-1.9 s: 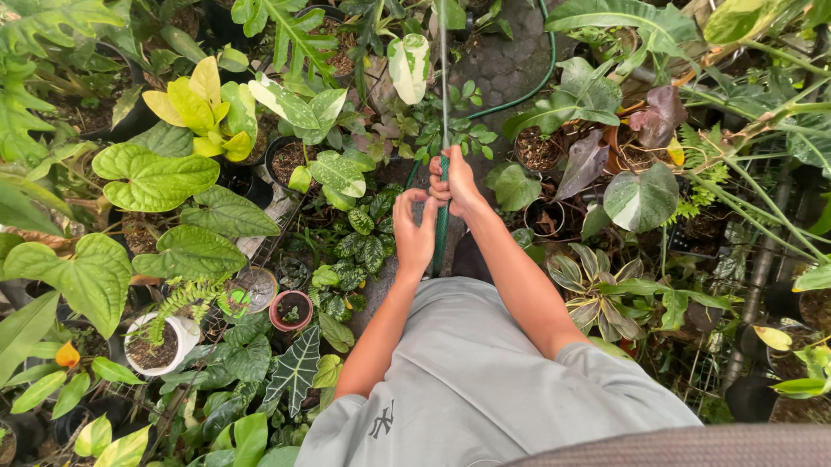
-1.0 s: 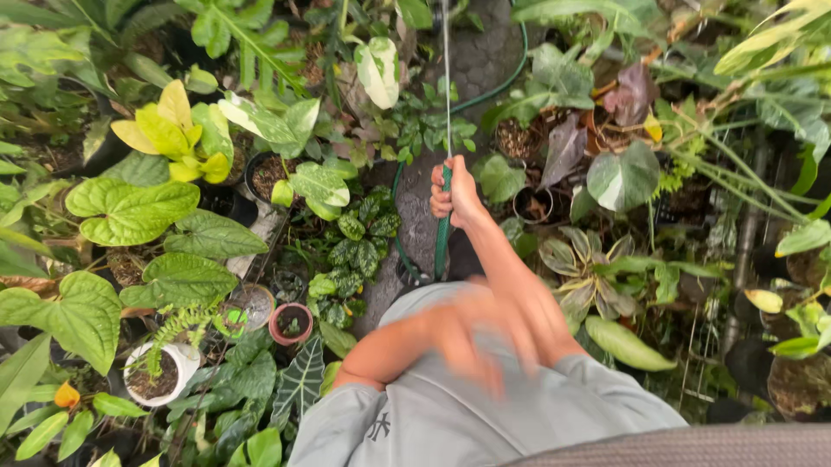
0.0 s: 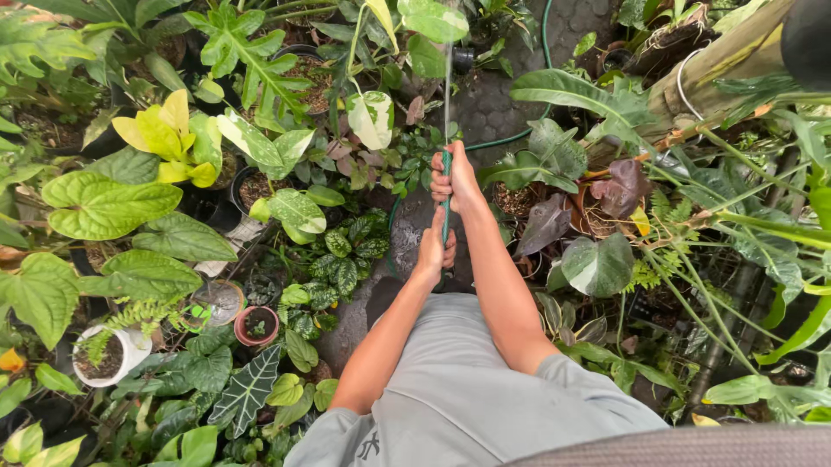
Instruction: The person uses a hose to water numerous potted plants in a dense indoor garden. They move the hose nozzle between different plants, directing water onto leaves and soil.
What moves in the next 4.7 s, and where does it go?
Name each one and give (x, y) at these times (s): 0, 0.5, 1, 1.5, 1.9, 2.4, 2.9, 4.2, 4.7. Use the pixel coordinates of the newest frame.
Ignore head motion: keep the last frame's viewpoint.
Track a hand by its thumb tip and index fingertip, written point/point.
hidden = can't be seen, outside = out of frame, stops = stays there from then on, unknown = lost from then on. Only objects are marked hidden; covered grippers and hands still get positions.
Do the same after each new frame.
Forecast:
left hand: (438, 207)/(443, 244) (449, 209)/(451, 245) (437, 219)/(445, 252) (421, 215)/(432, 248) (430, 213)/(439, 249) stops
right hand: (448, 143)/(445, 168) (464, 146)/(457, 169) (451, 158)/(445, 180) (436, 152)/(432, 175) (448, 153)/(442, 176) (455, 148)/(447, 173) stops

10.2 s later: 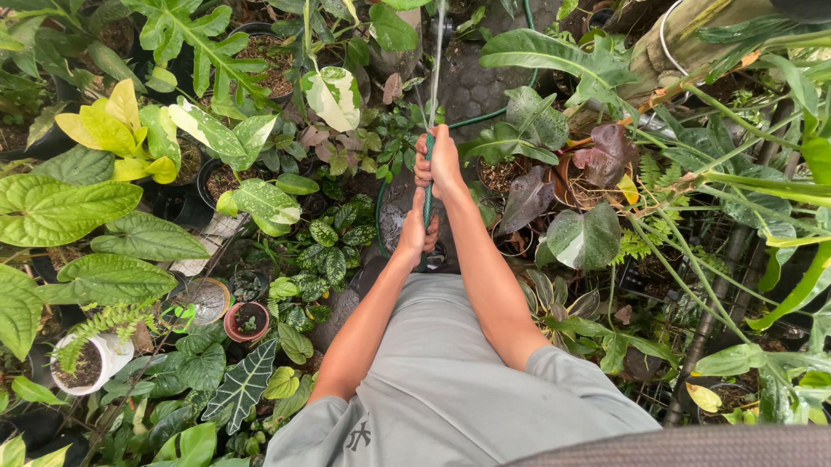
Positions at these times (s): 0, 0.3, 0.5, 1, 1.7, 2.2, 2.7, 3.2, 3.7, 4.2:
green garden hose: (428, 192) (426, 190) (426, 186) (406, 181) (402, 210) (401, 202) (421, 175) (436, 145) (459, 134) (466, 148)
left hand: (417, 189)/(423, 228) (416, 186)/(423, 226) (414, 183)/(422, 222) (397, 183)/(409, 221) (390, 204)/(397, 244) (393, 202)/(400, 240) (410, 172)/(414, 213) (425, 142)/(428, 183) (449, 131)/(451, 172) (456, 144)/(459, 185)
right hand: (434, 128)/(428, 151) (430, 124)/(426, 147) (426, 120)/(422, 144) (402, 116)/(402, 140) (405, 145)/(400, 169) (405, 137)/(398, 161) (428, 106)/(421, 131) (445, 74)/(437, 100) (466, 62)/(461, 87) (473, 81)/(467, 105)

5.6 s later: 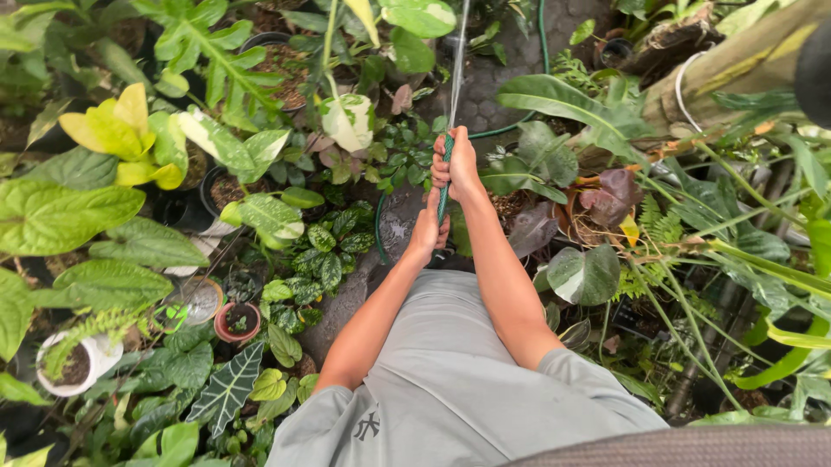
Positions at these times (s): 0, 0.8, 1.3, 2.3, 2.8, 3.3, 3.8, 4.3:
green garden hose: (443, 195) (366, 250) (362, 271) (365, 268) (361, 266) (352, 265) stops
left hand: (432, 189)/(435, 228) (357, 241)/(362, 279) (354, 266)/(360, 302) (354, 260)/(362, 297) (351, 259)/(359, 295) (343, 258)/(353, 293) stops
right hand: (453, 129)/(445, 152) (374, 185)/(366, 209) (367, 210)/(362, 233) (371, 204)/(364, 227) (365, 206)/(359, 228) (352, 206)/(347, 228) stops

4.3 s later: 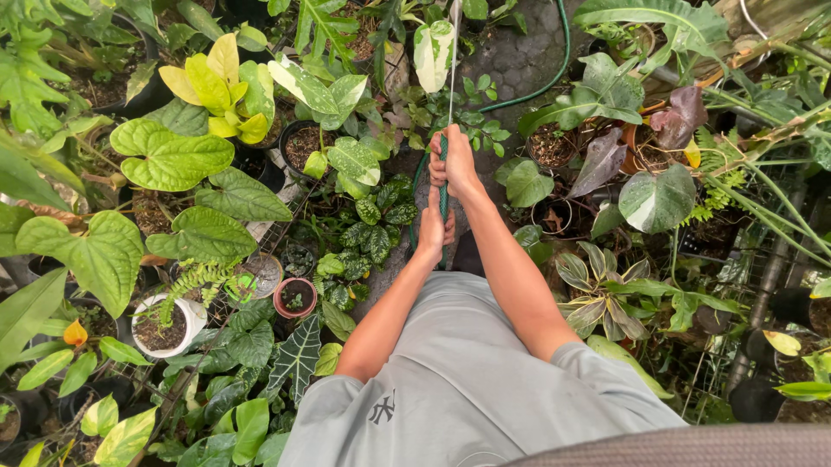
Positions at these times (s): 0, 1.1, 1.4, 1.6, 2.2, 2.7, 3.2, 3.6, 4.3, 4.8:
green garden hose: (443, 195) (444, 177) (447, 176) (445, 180) (440, 192) (443, 195) stops
left hand: (432, 188)/(443, 224) (432, 172)/(445, 207) (435, 171)/(445, 209) (433, 175)/(443, 212) (428, 186)/(438, 222) stops
right hand: (446, 128)/(442, 151) (446, 109)/(442, 132) (450, 107)/(446, 131) (450, 112)/(445, 136) (444, 124)/(440, 148) stops

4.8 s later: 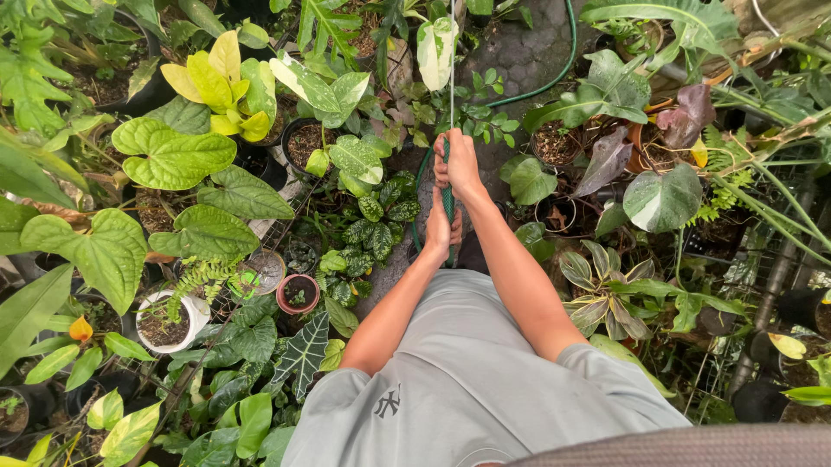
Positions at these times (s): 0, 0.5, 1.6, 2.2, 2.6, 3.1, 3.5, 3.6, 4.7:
green garden hose: (448, 196) (446, 192) (437, 192) (440, 194) (449, 193) (451, 187) (441, 166) (440, 169) (446, 180)
left hand: (433, 187)/(449, 221) (432, 184)/(447, 218) (423, 184)/(440, 218) (531, 416)/(580, 429) outside (425, 161)/(415, 158) (428, 174)/(457, 209) (429, 182)/(451, 210) (448, 189)/(454, 219)
right hand: (449, 129)/(446, 153) (446, 127)/(443, 150) (432, 124)/(432, 147) (440, 122)/(439, 146) (453, 118)/(448, 143) (462, 106)/(443, 113) (432, 82)/(432, 114) (439, 86)/(436, 119) (444, 109)/(441, 135)

